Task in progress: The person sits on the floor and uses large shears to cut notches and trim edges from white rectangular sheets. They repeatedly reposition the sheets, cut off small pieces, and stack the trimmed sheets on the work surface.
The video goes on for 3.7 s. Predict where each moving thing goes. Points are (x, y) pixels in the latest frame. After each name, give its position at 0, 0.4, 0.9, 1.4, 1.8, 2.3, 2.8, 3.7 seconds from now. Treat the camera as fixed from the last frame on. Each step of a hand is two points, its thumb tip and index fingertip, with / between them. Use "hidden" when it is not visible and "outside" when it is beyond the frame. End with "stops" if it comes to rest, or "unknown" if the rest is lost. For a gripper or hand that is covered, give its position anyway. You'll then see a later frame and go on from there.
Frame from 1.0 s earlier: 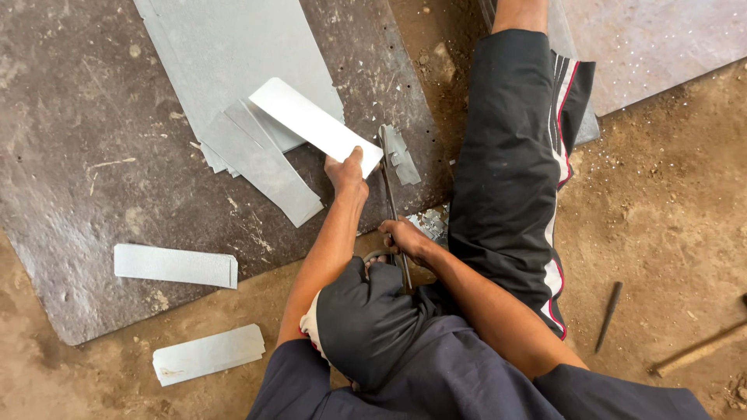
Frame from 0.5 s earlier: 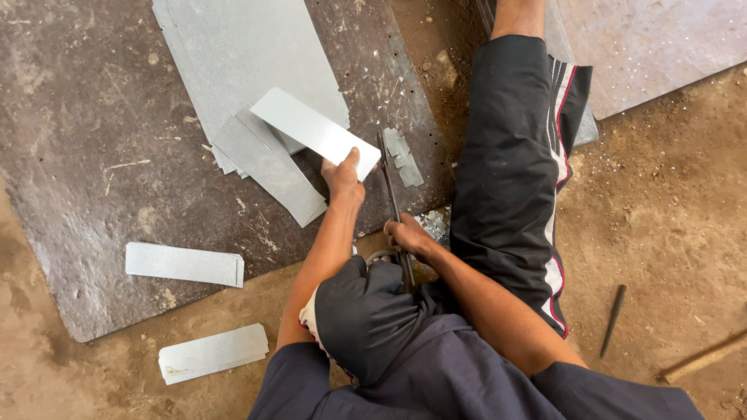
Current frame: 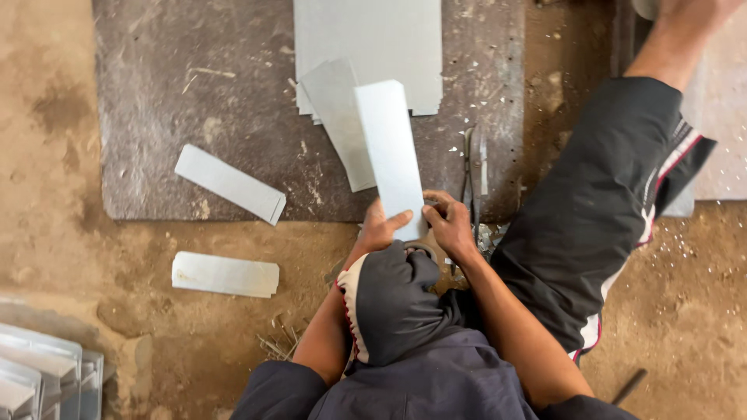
white rectangular sheet with trimmed corners: (391, 159) (371, 172) (212, 185) (214, 181) (219, 182) stops
bunch of long white rectangular sheets: (341, 125) (341, 125) (341, 125) (341, 125) (341, 125) (341, 125) (333, 140) (423, 150)
left hand: (408, 211)/(405, 193) (378, 188)/(379, 190) (207, 182)/(192, 187) (222, 186)/(203, 191) (225, 186)/(212, 198) (319, 159)/(291, 154) (343, 157)/(340, 156) (394, 186)/(394, 185)
right hand: (426, 208)/(423, 197) (416, 215)/(411, 204) (451, 218)/(452, 215) (457, 232)/(458, 229) (453, 238)/(454, 232) (438, 245)/(440, 240) (417, 192)/(421, 188) (423, 181)/(425, 174)

